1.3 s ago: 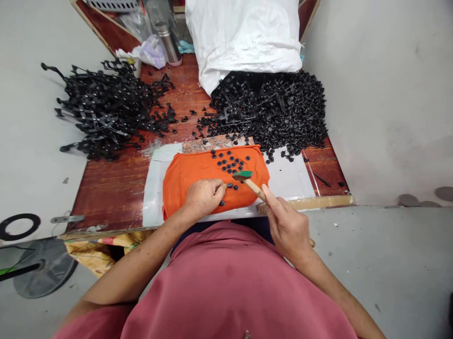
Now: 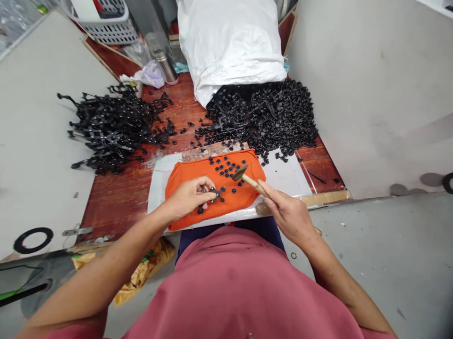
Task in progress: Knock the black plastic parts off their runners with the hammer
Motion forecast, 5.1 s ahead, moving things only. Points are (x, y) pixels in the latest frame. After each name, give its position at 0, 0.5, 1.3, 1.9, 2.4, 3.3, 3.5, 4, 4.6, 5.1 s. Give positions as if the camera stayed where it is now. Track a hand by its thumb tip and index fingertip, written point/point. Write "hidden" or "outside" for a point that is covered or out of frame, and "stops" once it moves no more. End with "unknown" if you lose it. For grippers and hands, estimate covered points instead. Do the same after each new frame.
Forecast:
green-headed hammer with wooden handle: (257, 186) (265, 199) (265, 196) (259, 201) (259, 200) (252, 202) (262, 196) (276, 191) stops
black plastic runner with parts: (212, 196) (223, 194) (227, 195) (225, 194) (224, 195) (223, 195) (227, 200) (56, 67) hidden hidden
left hand: (219, 196)/(215, 193) (232, 187)/(223, 185) (236, 187)/(225, 186) (235, 185)/(224, 184) (236, 186)/(224, 186) (232, 187)/(225, 187) (234, 195)/(231, 195) (73, 84)/(13, 40) (199, 122)/(196, 121) (212, 130)/(211, 128)
right hand: (267, 200)/(259, 182) (273, 211)/(267, 194) (274, 211)/(267, 191) (268, 213)/(261, 196) (270, 212)/(262, 195) (264, 213)/(257, 195) (269, 209)/(263, 191) (281, 199)/(276, 186) (282, 201)/(278, 190) (281, 203)/(277, 191)

